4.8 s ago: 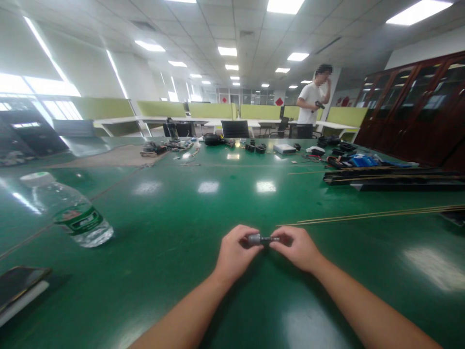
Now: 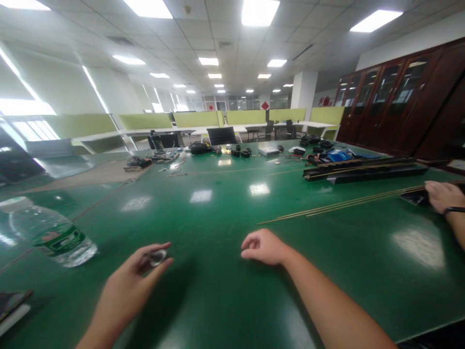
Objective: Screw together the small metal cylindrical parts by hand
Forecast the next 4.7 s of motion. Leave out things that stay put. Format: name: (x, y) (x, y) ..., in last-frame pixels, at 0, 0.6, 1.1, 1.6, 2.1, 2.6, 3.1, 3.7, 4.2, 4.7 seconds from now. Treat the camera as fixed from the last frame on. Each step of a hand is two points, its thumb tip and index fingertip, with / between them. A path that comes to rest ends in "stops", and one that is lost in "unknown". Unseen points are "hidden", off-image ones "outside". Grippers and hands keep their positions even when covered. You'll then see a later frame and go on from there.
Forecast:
small metal cylinder with shaft: (157, 257) (243, 241) (243, 240) (242, 234) (242, 234) (238, 236) (243, 235) (243, 238) stops
left hand: (184, 252)/(180, 241) (245, 246)/(248, 237) (247, 246)/(248, 236) (250, 244)/(248, 234) (250, 243)/(248, 234) (240, 241)/(241, 231) (244, 242)/(245, 230) (245, 243)/(244, 237) stops
right hand: (242, 257)/(243, 251) (254, 254)/(254, 248) (252, 254)/(254, 247) (251, 253)/(252, 244) (250, 254)/(251, 243) (247, 255)/(248, 240) (250, 245)/(248, 228) (250, 244)/(247, 237) (250, 245)/(248, 242) (251, 244)/(249, 243)

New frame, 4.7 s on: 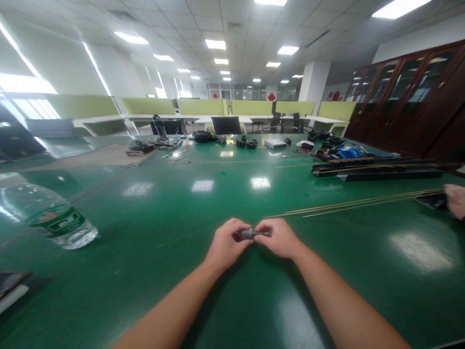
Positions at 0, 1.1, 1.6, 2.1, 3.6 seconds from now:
left hand: (251, 239)/(252, 231) (247, 238)/(249, 229) (246, 237)/(248, 228) (245, 234)/(243, 224) (249, 260)/(261, 244)
right hand: (257, 238)/(254, 236) (259, 237)/(258, 235) (261, 236)/(260, 233) (264, 232)/(263, 228) (268, 243)/(267, 244)

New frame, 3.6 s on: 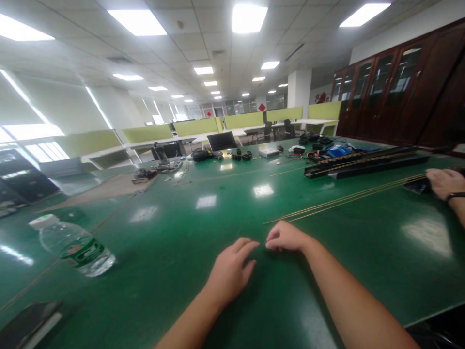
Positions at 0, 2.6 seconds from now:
right hand: (268, 247)/(267, 248) (266, 243)/(262, 240)

